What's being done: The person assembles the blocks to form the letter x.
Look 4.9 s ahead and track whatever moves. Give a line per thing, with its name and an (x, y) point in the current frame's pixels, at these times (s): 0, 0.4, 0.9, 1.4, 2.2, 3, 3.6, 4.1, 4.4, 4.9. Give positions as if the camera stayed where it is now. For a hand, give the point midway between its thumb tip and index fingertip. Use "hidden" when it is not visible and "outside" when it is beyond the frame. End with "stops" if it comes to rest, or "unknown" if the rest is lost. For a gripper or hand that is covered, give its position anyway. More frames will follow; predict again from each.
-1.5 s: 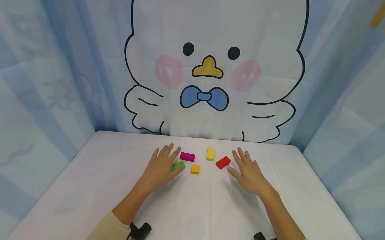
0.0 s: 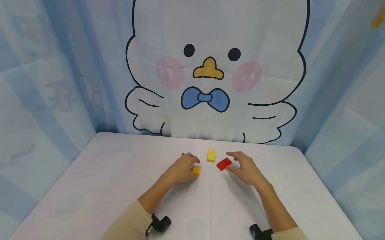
small orange-yellow square block: (196, 171) (197, 170) (198, 171) (198, 172) (202, 179) (205, 185) stops
left hand: (200, 169) (202, 172) (203, 172) (203, 174) (206, 183) (209, 188) (208, 186) (199, 189) (199, 192) (199, 197)

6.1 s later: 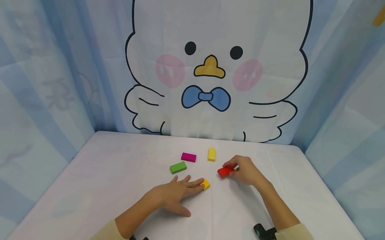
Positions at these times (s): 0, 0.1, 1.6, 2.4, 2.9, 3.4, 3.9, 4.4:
red rectangular block: (225, 171) (225, 172) (221, 189) (220, 190) (220, 190) (220, 191) (218, 192) (215, 195)
right hand: (228, 169) (228, 170) (224, 187) (221, 188) (222, 191) (222, 190) (219, 191) (216, 194)

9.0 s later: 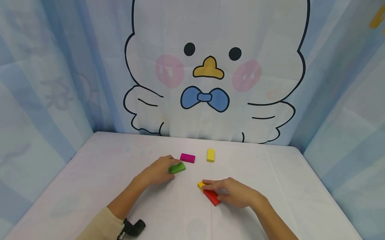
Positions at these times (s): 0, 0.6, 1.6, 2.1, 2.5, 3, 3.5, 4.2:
green rectangular block: (177, 168) (177, 169) (178, 170) (178, 171) (178, 171) (180, 175) (183, 179) (186, 185)
left hand: (180, 169) (180, 169) (181, 170) (180, 171) (181, 171) (184, 176) (187, 180) (190, 186)

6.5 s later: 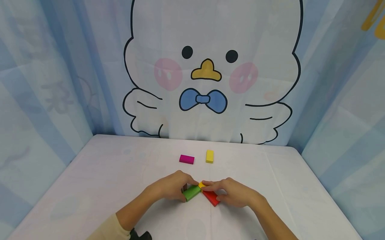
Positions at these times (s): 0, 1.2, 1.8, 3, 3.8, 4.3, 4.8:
right hand: (209, 193) (210, 193) (209, 193) (210, 193) (213, 187) (216, 183) (220, 177)

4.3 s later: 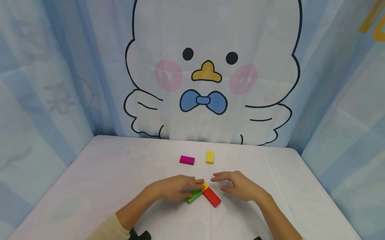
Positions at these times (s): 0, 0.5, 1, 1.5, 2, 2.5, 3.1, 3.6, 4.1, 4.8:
right hand: (217, 184) (220, 178) (218, 164) (214, 154) (211, 151) (208, 154) (209, 156) (209, 157) stops

